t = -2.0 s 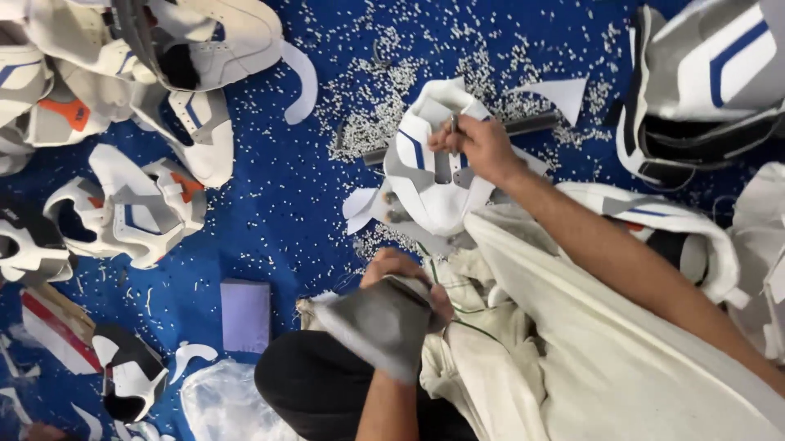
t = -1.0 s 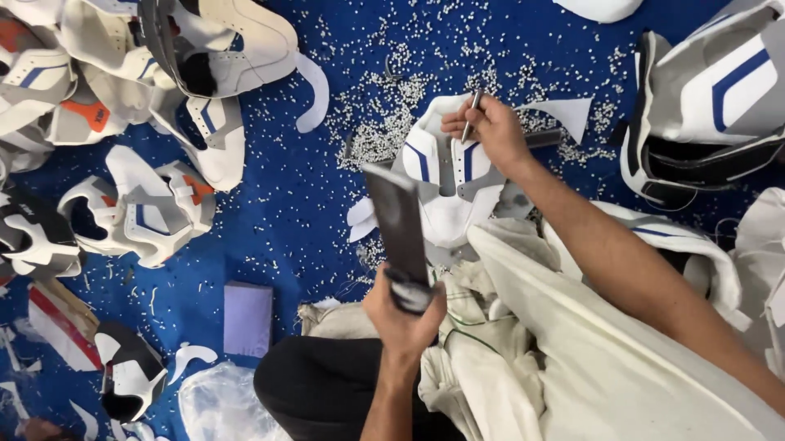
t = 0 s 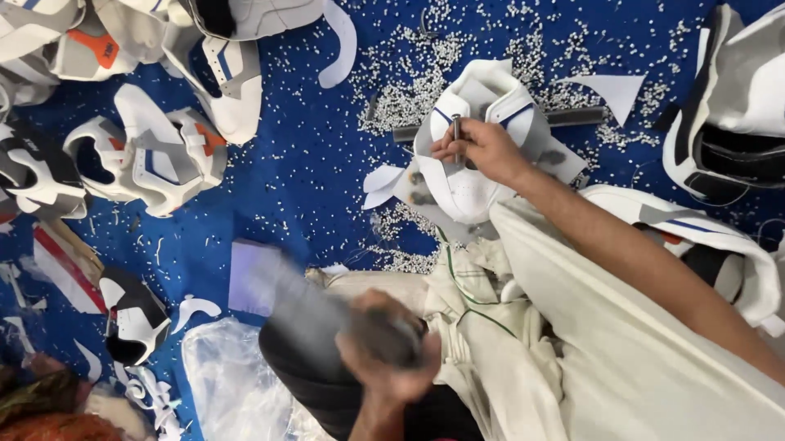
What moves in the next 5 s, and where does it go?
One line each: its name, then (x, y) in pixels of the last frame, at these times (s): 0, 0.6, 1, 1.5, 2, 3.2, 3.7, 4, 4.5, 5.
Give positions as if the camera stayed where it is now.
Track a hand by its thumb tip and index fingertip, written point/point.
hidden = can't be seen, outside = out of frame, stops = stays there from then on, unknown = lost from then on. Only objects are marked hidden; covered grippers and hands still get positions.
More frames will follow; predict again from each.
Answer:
flat metal striking bar with wrapped handle: (343, 321) (363, 263) (431, 219) (431, 212) (403, 213) (411, 274) (395, 330) stops
thin metal hole punch: (457, 137) (456, 136) (464, 129) (464, 126) (467, 105) (588, 31) outside outside (495, 127) hidden
white and grey shoe upper with blue stripes: (473, 147) (473, 147) (473, 147) (473, 147) (473, 147) (473, 147) outside hidden hidden hidden
white and grey shoe upper with blue stripes: outside outside outside outside outside outside outside outside (408, 183) (453, 126)
left hand: (437, 324)/(400, 312) (442, 292)/(399, 278) (448, 268)/(423, 263) (447, 264)/(421, 257) (437, 259)/(413, 251) (406, 274)/(373, 266) (319, 70)/(314, 60) (390, 227)/(388, 219) (436, 182)/(425, 152) (440, 164)/(454, 134)
right hand: (450, 145)/(447, 148) (451, 139)/(447, 142) (457, 139)/(451, 139) (458, 136)/(452, 136) (460, 112)/(453, 120) (582, 29)/(570, 25) outside outside (473, 157)/(455, 135) (515, 117)/(483, 96)

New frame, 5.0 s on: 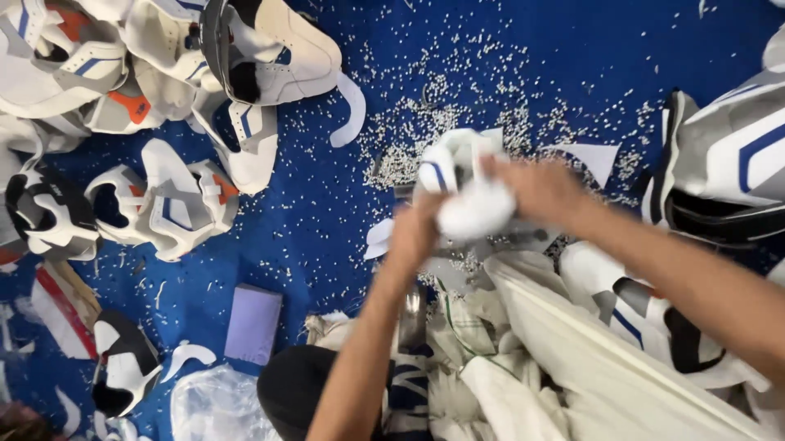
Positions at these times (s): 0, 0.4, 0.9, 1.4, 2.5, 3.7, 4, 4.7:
flat metal striking bar with wrapped handle: (412, 343) (412, 343) (412, 343) (412, 343) (416, 305) (446, 287) (455, 235) (462, 253)
thin metal hole punch: hidden hidden hidden hidden (477, 187) (477, 209) (485, 176) (477, 203)
left hand: (439, 214)/(453, 189) (451, 245)/(469, 220) (455, 232)/(473, 221) (486, 252)/(475, 226) (435, 344)/(403, 301) (469, 308)/(439, 280) (465, 302)/(436, 288) (464, 286)/(439, 275)
right hand: (508, 178)/(481, 158) (506, 237)/(480, 210) (507, 245)/(489, 212) (506, 229)/(491, 217) (478, 196)/(471, 197) (479, 206)/(465, 198) (479, 180)/(472, 182) (483, 196)/(470, 190)

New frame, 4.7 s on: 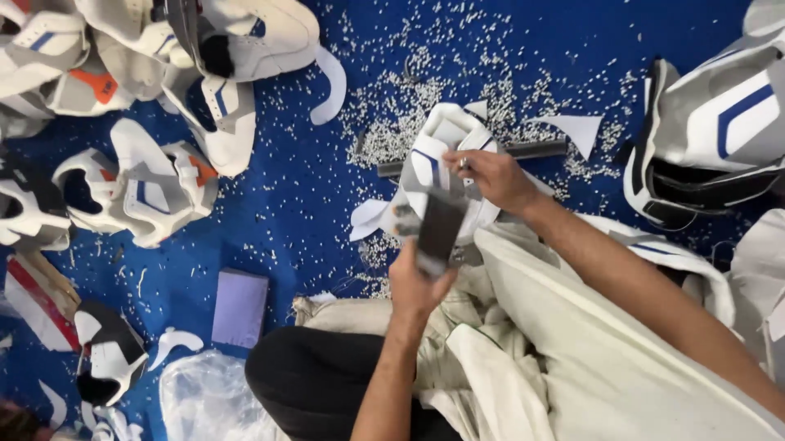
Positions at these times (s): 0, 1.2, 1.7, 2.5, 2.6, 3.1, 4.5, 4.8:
flat metal striking bar with wrapped handle: (438, 233) (439, 212) (336, 292) (338, 396) (349, 385) (339, 364) (368, 224) (413, 199)
thin metal hole punch: (465, 168) (481, 128) (440, 156) (445, 147) (442, 151) (441, 146) (439, 117) (419, 143)
left hand: (452, 258)/(425, 248) (450, 253)/(427, 241) (423, 332)/(382, 307) (416, 337)/(373, 314) (423, 343)/(379, 313) (429, 304)/(393, 289) (424, 275)/(393, 264) (420, 248)/(399, 233)
right hand: (470, 160)/(457, 154) (483, 107)/(477, 111) (439, 167)/(431, 167) (440, 156)/(434, 158) (442, 160)/(434, 163) (438, 154)/(433, 156) (429, 118)/(427, 121) (423, 149)/(421, 137)

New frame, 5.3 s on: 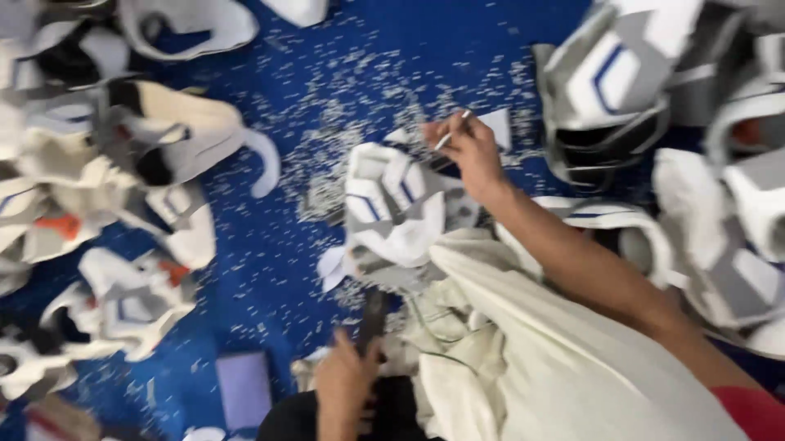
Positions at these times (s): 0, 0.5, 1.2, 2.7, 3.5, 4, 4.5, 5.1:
flat metal striking bar with wrapped handle: (369, 331) (378, 326) (378, 326) (378, 326) (378, 326) (375, 337) (380, 336) (403, 278)
thin metal hole punch: (451, 131) hidden hidden hidden hidden (431, 179) (417, 198) (416, 223)
white and grey shoe upper with blue stripes: (392, 206) (295, 118) hidden hidden hidden hidden hidden hidden
white and grey shoe upper with blue stripes: (613, 67) (619, 78) (393, 232) (396, 197) stops
left hand: (377, 341)/(340, 332) (282, 176)/(264, 169) (338, 231)/(335, 222) (380, 232)/(356, 214) (381, 234)/(358, 213) (383, 333)/(355, 312) (402, 367)/(375, 350) (421, 314)/(399, 301)
right hand: (460, 117)/(452, 131) (655, 82)/(690, 47) (410, 210)/(392, 169) (498, 184)/(480, 167) (484, 170)/(473, 162) (426, 191)/(426, 191) (416, 203)/(412, 205) (418, 226)/(401, 219)

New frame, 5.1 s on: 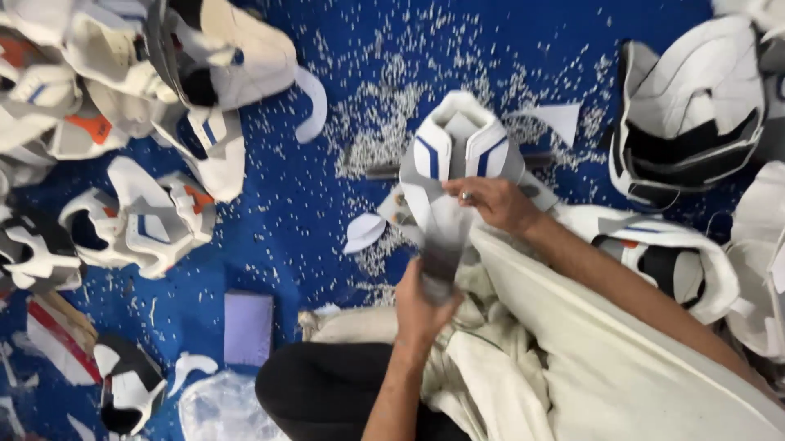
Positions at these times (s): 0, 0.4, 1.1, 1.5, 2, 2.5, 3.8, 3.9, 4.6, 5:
flat metal striking bar with wrapped handle: (442, 251) (406, 262) (389, 277) (434, 219) (410, 221) (436, 214) (362, 394) (426, 231) (427, 229) (373, 351)
thin metal hole punch: (465, 195) (478, 154) (473, 146) (481, 134) (480, 123) (490, 109) (442, 167) (442, 166) (440, 158) (440, 154)
left hand: (452, 293)/(430, 275) (445, 307)/(414, 304) (452, 288)/(418, 278) (458, 272)/(431, 265) (447, 271)/(420, 264) (452, 268)/(428, 260) (439, 322)/(405, 304) (440, 280)/(416, 270) (439, 275)/(414, 269) (434, 293)/(400, 286)
right hand: (465, 198)/(450, 186) (470, 156)/(465, 163) (466, 147)/(461, 151) (474, 137)/(466, 140) (475, 122)/(469, 127) (488, 105)/(477, 110) (441, 175)/(429, 170) (444, 185)/(433, 178) (441, 181)/(430, 175) (434, 153)/(428, 155)

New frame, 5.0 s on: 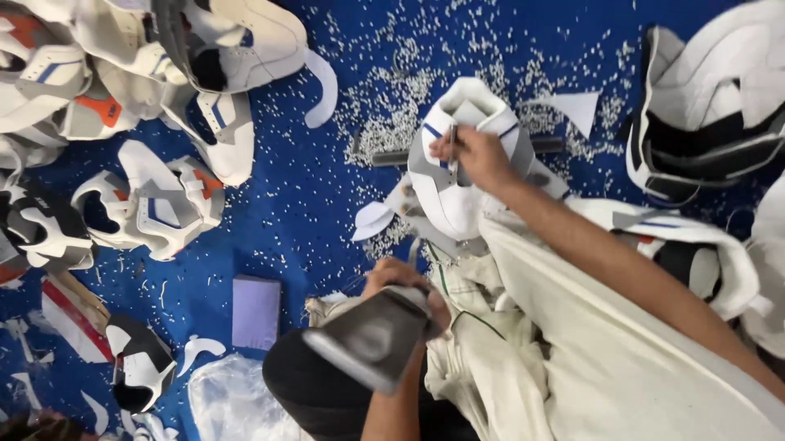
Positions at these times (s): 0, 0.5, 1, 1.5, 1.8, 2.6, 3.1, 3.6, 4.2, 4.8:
flat metal striking bar with wrapped handle: (374, 333) (419, 276) (419, 274) (374, 381) (430, 234) (423, 311) (423, 311) (423, 311) (423, 311) (414, 279)
thin metal hole punch: (453, 145) (452, 150) (456, 133) (462, 109) (480, 93) hidden hidden hidden hidden (483, 156)
white and grey shoe upper with blue stripes: (466, 159) (466, 159) (466, 159) (466, 159) (466, 159) outside hidden hidden hidden hidden
black and white shoe upper: (714, 96) (714, 96) (714, 96) (714, 96) (714, 96) (570, 140) (489, 166) (486, 148) (471, 157) (474, 158)
left hand: (441, 282)/(408, 275) (447, 267)/(416, 249) (446, 256)/(420, 246) (440, 280)/(400, 255) (436, 278)/(410, 270) (319, 102)/(305, 98) (444, 186)/(424, 149) (448, 172)/(463, 151) (474, 244)/(475, 210) (431, 320)/(393, 278)
right hand: (447, 144)/(441, 146) (453, 151)/(442, 152) (452, 136)/(443, 132) (455, 112)/(453, 115) (480, 92)/(471, 96) unknown

